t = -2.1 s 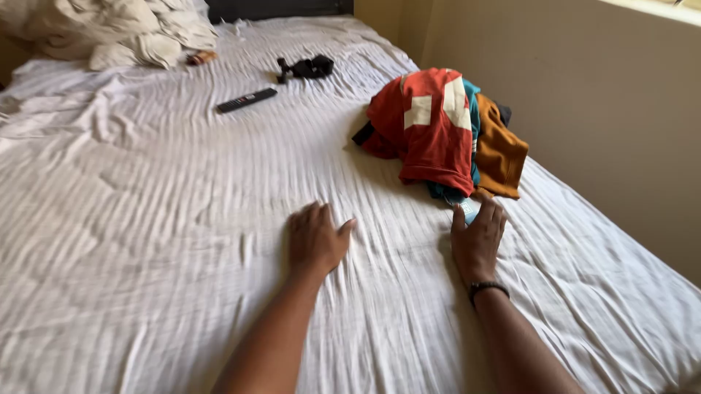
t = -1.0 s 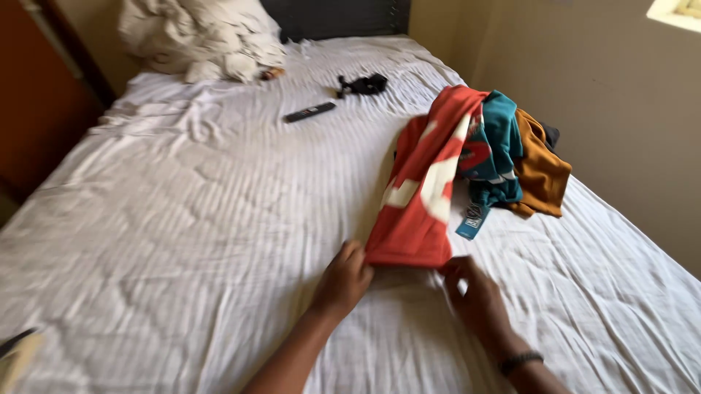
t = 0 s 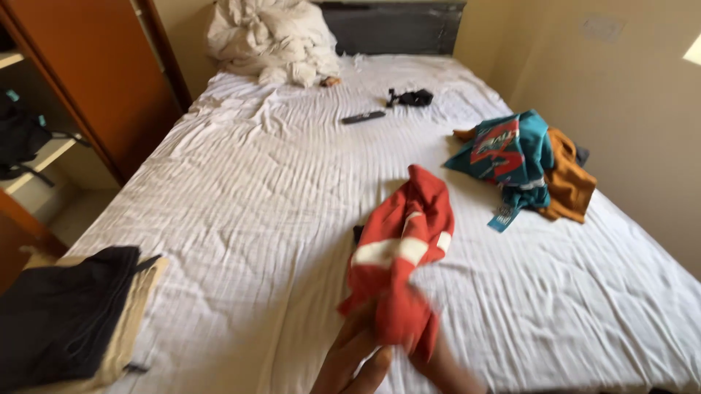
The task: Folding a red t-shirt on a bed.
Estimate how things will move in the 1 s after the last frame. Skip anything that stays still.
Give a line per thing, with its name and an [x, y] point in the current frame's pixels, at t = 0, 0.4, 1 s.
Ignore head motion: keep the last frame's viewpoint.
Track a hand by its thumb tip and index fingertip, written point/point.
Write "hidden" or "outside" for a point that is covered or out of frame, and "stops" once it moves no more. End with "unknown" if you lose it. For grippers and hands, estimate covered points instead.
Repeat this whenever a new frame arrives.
red t-shirt with white number 27: [401, 252] [406, 201] [337, 186]
left hand: [391, 352]/[401, 316] [336, 214]/[325, 186] [187, 56]/[199, 42]
right hand: [397, 321]/[399, 294] [433, 186]/[417, 154] [487, 49]/[461, 34]

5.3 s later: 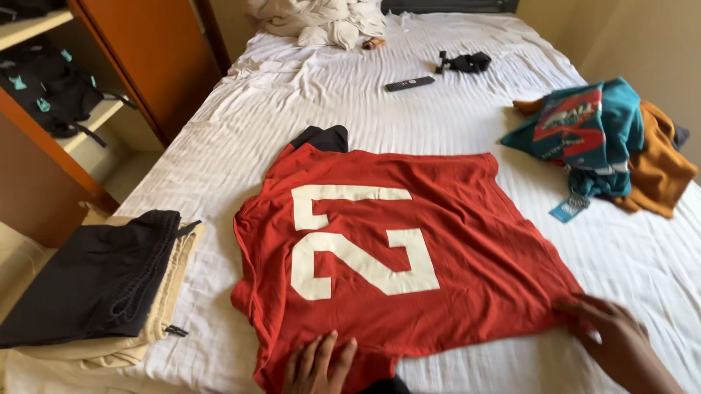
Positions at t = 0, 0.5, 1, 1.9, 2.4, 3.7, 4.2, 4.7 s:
red t-shirt with white number 27: [389, 252] [389, 252] [376, 287] [394, 109] [387, 15] [377, 234] [398, 261] [399, 239]
left hand: [343, 363]/[348, 340] [273, 372]/[288, 346] [186, 393]/[183, 372] outside/[190, 13] outside [213, 345]/[226, 333] outside/[279, 392] [262, 347]/[249, 269]
right hand: [583, 310]/[576, 295] [599, 308]/[591, 287] [602, 375]/[590, 365] [651, 2]/outside unknown

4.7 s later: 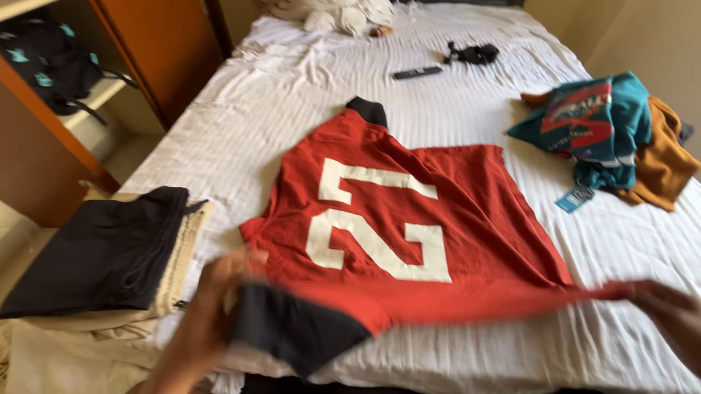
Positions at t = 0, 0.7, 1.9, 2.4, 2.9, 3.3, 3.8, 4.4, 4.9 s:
red t-shirt with white number 27: [405, 235] [407, 202] [392, 208] [395, 215] [397, 209] [393, 214] [390, 225] [396, 241] [392, 235]
left hand: [269, 347]/[255, 268] [302, 156]/[290, 143] [231, 238]/[226, 238] [215, 233]/[211, 233] [224, 237]/[216, 241] [213, 242]/[205, 245] [226, 274]/[222, 286] [270, 262]/[254, 227] [260, 213]/[265, 204]
right hand: [678, 271]/[663, 270] [583, 226]/[566, 235] [579, 255]/[580, 250] [540, 290]/[538, 266] [581, 246]/[570, 244] [583, 238]/[569, 238] [576, 295]/[574, 295] [562, 273]/[563, 258] [568, 253]/[564, 249]

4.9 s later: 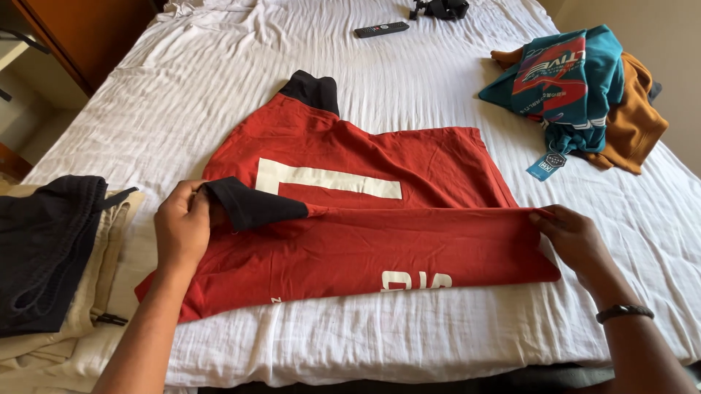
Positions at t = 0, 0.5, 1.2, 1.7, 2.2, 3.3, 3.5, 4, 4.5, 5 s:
left hand: [204, 191]/[210, 180] [236, 235]/[209, 189] [160, 279]/[155, 293] [168, 282]/[171, 288] [160, 269]/[172, 269] [224, 248]/[206, 212] [224, 240]/[192, 207] [218, 236]/[192, 240] [212, 256]/[187, 250] [202, 244]/[194, 243]
right hand: [534, 219]/[531, 214] [547, 222]/[547, 230] [541, 261]/[545, 265] unknown

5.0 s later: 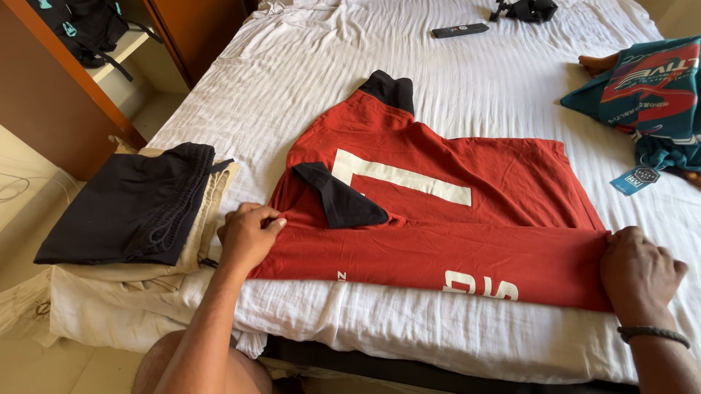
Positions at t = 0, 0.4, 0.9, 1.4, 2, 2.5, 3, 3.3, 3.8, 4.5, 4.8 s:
red t-shirt with white number 27: [425, 216] [417, 215] [394, 215] [403, 203] [408, 212] [397, 205] [401, 203] [398, 202] [397, 205] [398, 194] [398, 207]
left hand: [284, 223]/[276, 221] [289, 226]/[283, 214] [282, 218]/[271, 218] [281, 215]/[271, 216] [290, 220]/[271, 214] [290, 222]/[272, 217] [282, 227]/[273, 219] [272, 223]/[279, 221] [316, 239]/[328, 210] [323, 223]/[319, 199] [320, 226]/[308, 205]
right hand: [608, 238]/[620, 245] [349, 203]/[371, 170] [355, 143]/[363, 143] [333, 209]/[353, 147] [377, 180]/[380, 148] [339, 167]/[336, 158] [385, 219]/[370, 211] [389, 231]/[377, 219] [386, 238]/[379, 219] [416, 192]/[426, 186] [380, 198]/[397, 169]

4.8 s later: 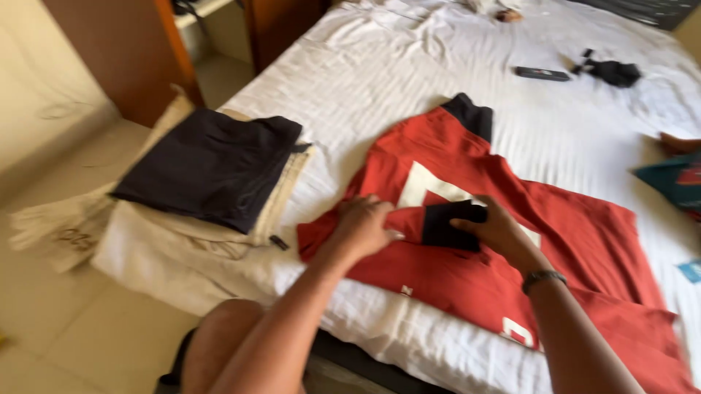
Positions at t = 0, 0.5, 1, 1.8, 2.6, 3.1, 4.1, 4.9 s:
red t-shirt with white number 27: [482, 235] [482, 234] [486, 244] [484, 235] [487, 240] [493, 245] [512, 256] [508, 252]
left hand: [402, 234]/[394, 209] [367, 227]/[380, 219] [416, 289]/[437, 255] [462, 327]/[474, 273] [464, 329]/[471, 272] [453, 313]/[453, 264] [340, 232]/[305, 229] [327, 239]/[319, 228]
right hand: [459, 221]/[480, 196] [500, 262]/[503, 249] [503, 319]/[481, 300] [485, 248]/[481, 245] [479, 259]/[479, 245] [511, 319]/[512, 280] [695, 380]/outside [682, 389]/[683, 388]

